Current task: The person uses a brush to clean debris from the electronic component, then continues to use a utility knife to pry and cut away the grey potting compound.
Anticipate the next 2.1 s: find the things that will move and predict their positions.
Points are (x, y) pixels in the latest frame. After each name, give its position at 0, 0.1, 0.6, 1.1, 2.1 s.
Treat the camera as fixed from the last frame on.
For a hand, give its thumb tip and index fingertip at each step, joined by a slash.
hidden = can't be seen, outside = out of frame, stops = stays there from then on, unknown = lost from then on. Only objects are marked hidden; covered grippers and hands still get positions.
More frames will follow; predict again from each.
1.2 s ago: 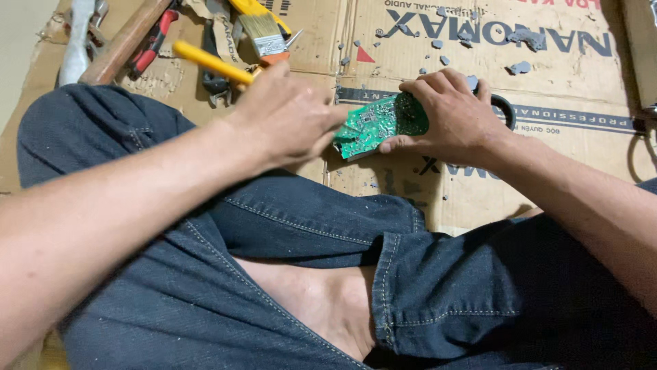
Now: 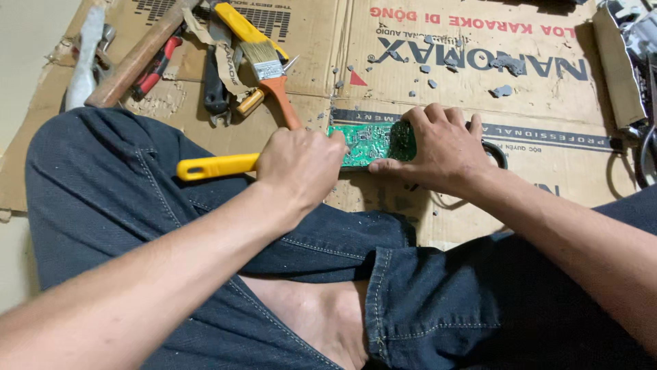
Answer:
yellow utility knife: (234, 164) (230, 157) (236, 162) (240, 166) (265, 177)
green circuit board module: (374, 144) (378, 148) (380, 156) (380, 152) (383, 151)
left hand: (328, 149)/(329, 153) (327, 149)/(326, 153) (338, 147)/(327, 149) (344, 151)/(331, 153) (354, 149)/(353, 150)
right hand: (368, 164)/(406, 122) (379, 168)/(406, 124) (386, 183)/(401, 129) (380, 180)/(399, 127) (377, 181)/(398, 127)

